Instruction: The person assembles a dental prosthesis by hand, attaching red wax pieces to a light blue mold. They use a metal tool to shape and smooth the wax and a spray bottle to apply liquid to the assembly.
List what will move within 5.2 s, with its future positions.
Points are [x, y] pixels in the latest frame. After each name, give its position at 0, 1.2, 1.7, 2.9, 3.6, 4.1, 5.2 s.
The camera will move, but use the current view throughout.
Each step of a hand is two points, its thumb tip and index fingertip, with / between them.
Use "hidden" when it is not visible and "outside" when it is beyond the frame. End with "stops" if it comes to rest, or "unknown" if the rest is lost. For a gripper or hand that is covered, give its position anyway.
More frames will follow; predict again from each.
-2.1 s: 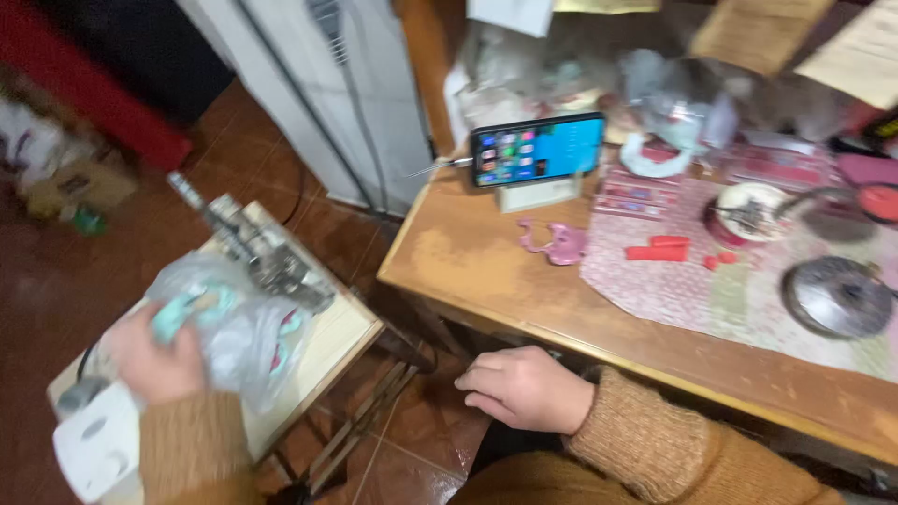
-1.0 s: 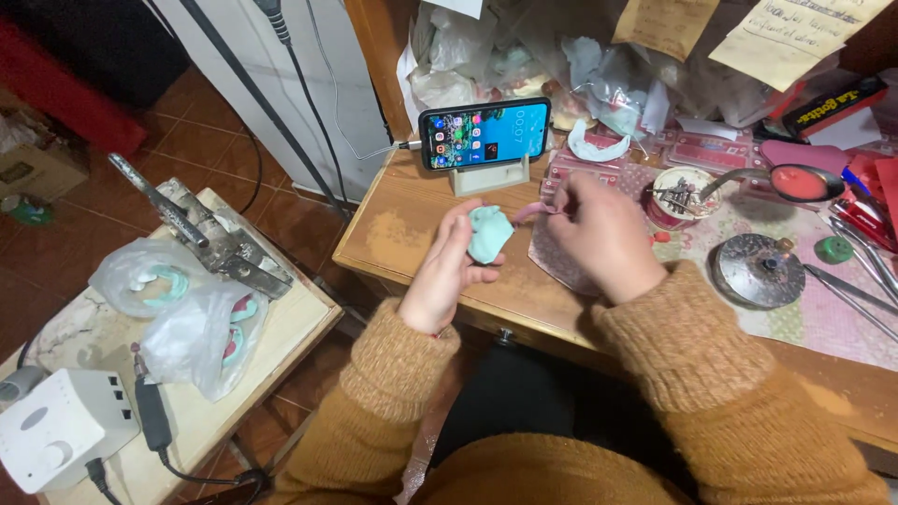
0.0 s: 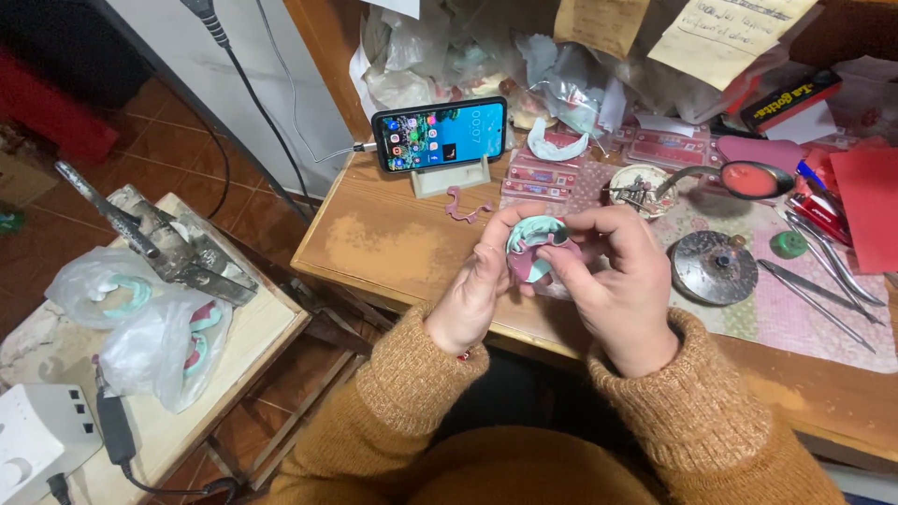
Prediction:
light blue dental mold: [536, 241] [538, 270] [536, 271] [573, 294] [574, 295] [576, 289] [584, 291]
pink denture base plate: [528, 260] [544, 263] [537, 269] [571, 293] [572, 294] [571, 280] [579, 280]
long red wax stick: hidden [561, 239] [587, 255] [593, 272] [597, 273] [597, 296] [594, 305]
left hand: [477, 253]/[539, 211] [538, 261]/[526, 241] [536, 311]/[514, 222] [579, 325]/[577, 258] [581, 327]/[575, 259] [592, 327]/[565, 243] [577, 320]/[578, 296]
right hand: [546, 249]/[574, 225] [572, 256]/[578, 244] [599, 269]/[608, 251] [601, 287]/[608, 274] [612, 288]/[627, 253] [616, 312]/[624, 291] [606, 317]/[604, 298]

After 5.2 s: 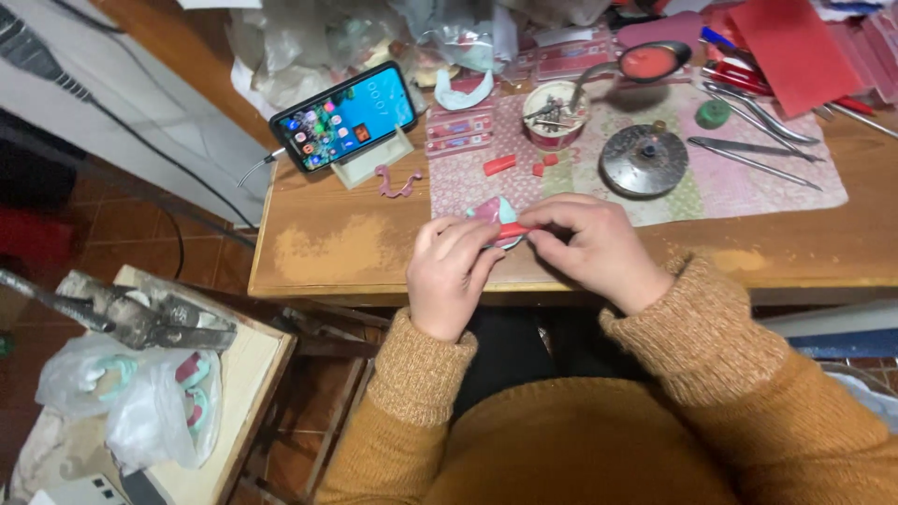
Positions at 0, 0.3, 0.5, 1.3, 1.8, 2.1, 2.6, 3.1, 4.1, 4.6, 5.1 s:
left hand: [502, 250]/[493, 226] [502, 253]/[495, 229] [500, 253]/[493, 230] [496, 249]/[491, 227] [499, 251]/[493, 227] [501, 252]/[493, 228] [500, 254]/[491, 226] [497, 253]/[492, 225] [493, 254]/[491, 223] [492, 252]/[489, 223] [489, 252]/[472, 209]
right hand: [532, 237]/[525, 220] [525, 243]/[524, 210] [524, 241]/[524, 208] [521, 238]/[538, 208] [525, 238]/[542, 213] [526, 237]/[540, 213] [535, 232]/[545, 209] [523, 236]/[535, 213] [520, 237]/[522, 230] [519, 234]/[525, 212] [532, 234]/[532, 217]

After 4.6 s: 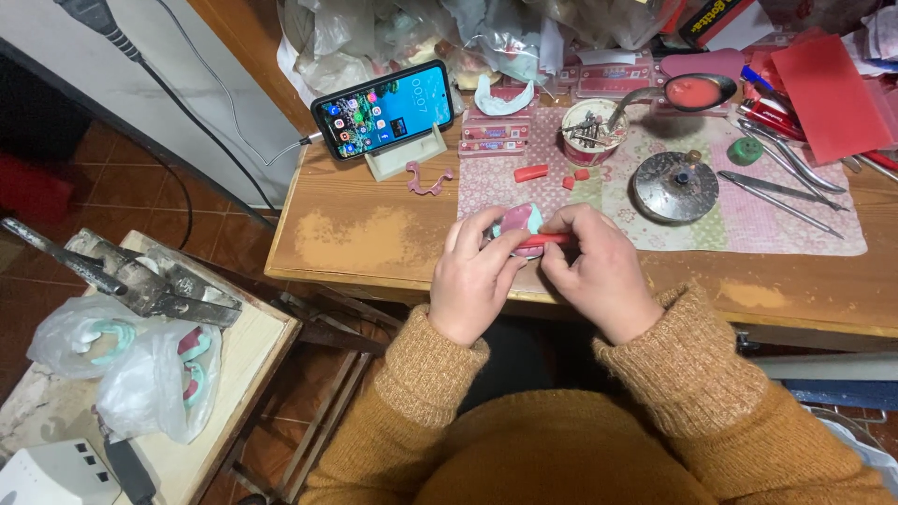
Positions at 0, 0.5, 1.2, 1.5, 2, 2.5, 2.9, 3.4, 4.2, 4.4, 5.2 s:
light blue dental mold: [522, 224] [525, 228] [541, 202] stops
pink denture base plate: [515, 219] [517, 223] [531, 201] stops
long red wax stick: [544, 240] [535, 236] [687, 166] [674, 172] [682, 175] [700, 171] [700, 161] [714, 162] [709, 162] [704, 173] [699, 175]
left hand: [521, 259]/[523, 230] [516, 259]/[507, 214] [537, 242]/[519, 174] [544, 245]/[520, 178] [538, 243]/[507, 175] [540, 243]/[507, 176] [537, 235]/[508, 174] [537, 240]/[509, 179] [676, 193]/[668, 150] [690, 194]/[677, 163] [680, 187]/[674, 160]
right hand: [548, 245]/[558, 224] [561, 246]/[562, 230] [714, 184]/[721, 170] [701, 187]/[707, 177] [717, 182]/[719, 168] [740, 172]/[734, 160] [746, 157]/[730, 149] [752, 166]/[748, 154] [748, 175]/[750, 162] [733, 188]/[736, 179] [759, 171]/[764, 158]

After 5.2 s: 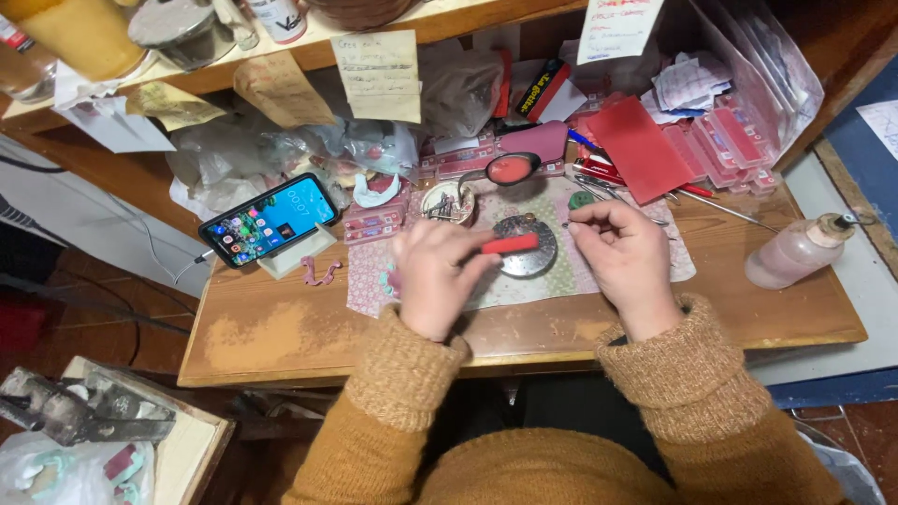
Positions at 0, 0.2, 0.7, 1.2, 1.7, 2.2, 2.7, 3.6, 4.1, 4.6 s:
long red wax stick: [509, 244] [484, 228] [515, 259] [511, 236] [550, 228] [513, 253] [507, 242] [530, 235] [517, 244] [522, 239]
left hand: [497, 256]/[487, 235] [475, 247]/[463, 232] [485, 267]/[488, 261] [476, 256]/[466, 229] [473, 256]/[461, 231] [496, 273]/[486, 252] [492, 258]/[477, 248] [478, 256]/[473, 232] stops
right hand: [573, 228]/[574, 217] [568, 232]/[569, 219] [538, 266]/[534, 248] [539, 244]/[543, 227] [571, 233]/[581, 212] [546, 258]/[546, 248] [563, 240]/[565, 225] [554, 243]/[557, 227] [544, 247]/[544, 232] [554, 234]/[550, 233]

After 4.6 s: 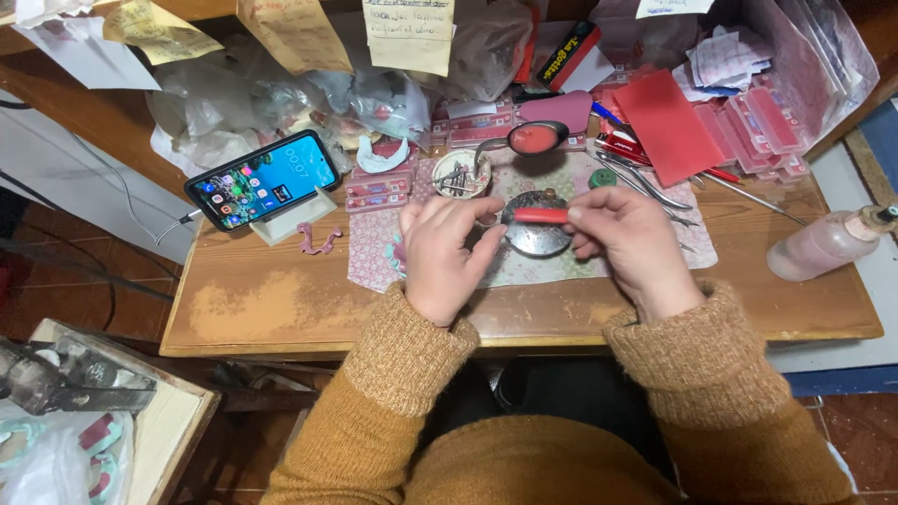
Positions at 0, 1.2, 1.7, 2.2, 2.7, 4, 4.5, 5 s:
light blue dental mold: [396, 254] [396, 254] [396, 254] [396, 254] [407, 266] [418, 262] stops
long red wax stick: [542, 215] [519, 213] [429, 312] [417, 342] [419, 266] [420, 269] stops
left hand: [503, 229]/[497, 207] [499, 219]/[489, 216] [430, 335]/[411, 296] [414, 353]/[405, 341] [398, 290]/[398, 256] [410, 293]/[405, 258] stops
right hand: [577, 211]/[572, 210] [591, 205]/[581, 193] [458, 314]/[455, 299] [440, 348]/[440, 334] [432, 276]/[430, 260] [442, 271]/[435, 256] [440, 276]/[430, 263] [431, 279]/[421, 263]

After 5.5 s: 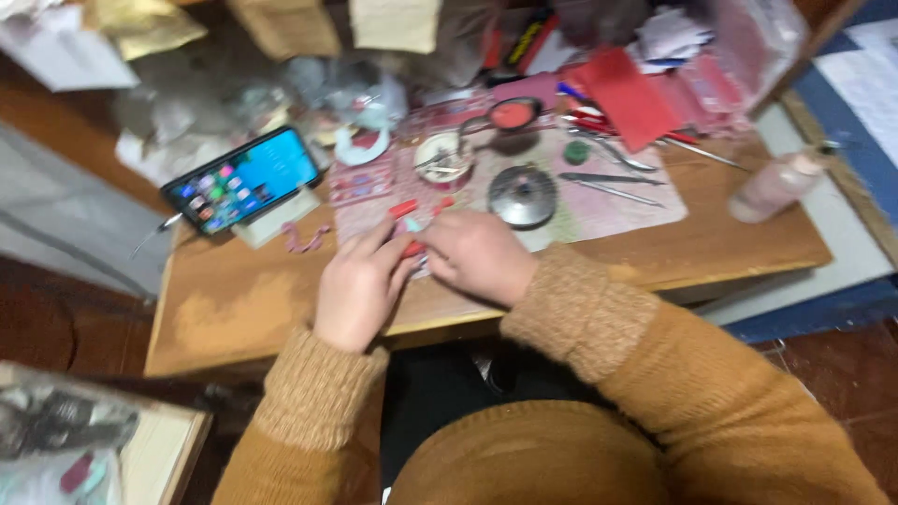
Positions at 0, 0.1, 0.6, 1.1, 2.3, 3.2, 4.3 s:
long red wax stick: [414, 250] [426, 253] [531, 254] [534, 249] [515, 237] [490, 238] [486, 238]
flat metal wax knife: [608, 178] [608, 178] [608, 178] [604, 162] [643, 173] [501, 252] [489, 252]
left hand: [413, 262]/[407, 236] [426, 265]/[416, 231] [520, 265]/[509, 255] [523, 261]/[513, 251] [513, 252]/[499, 247] [485, 250]/[475, 255] [480, 253]/[473, 254]
right hand: [431, 258]/[426, 242] [442, 261]/[443, 250] [593, 191]/[592, 178] [634, 164]/[629, 159] [646, 211]/[643, 202] [521, 269]/[505, 249] [525, 277]/[512, 258]

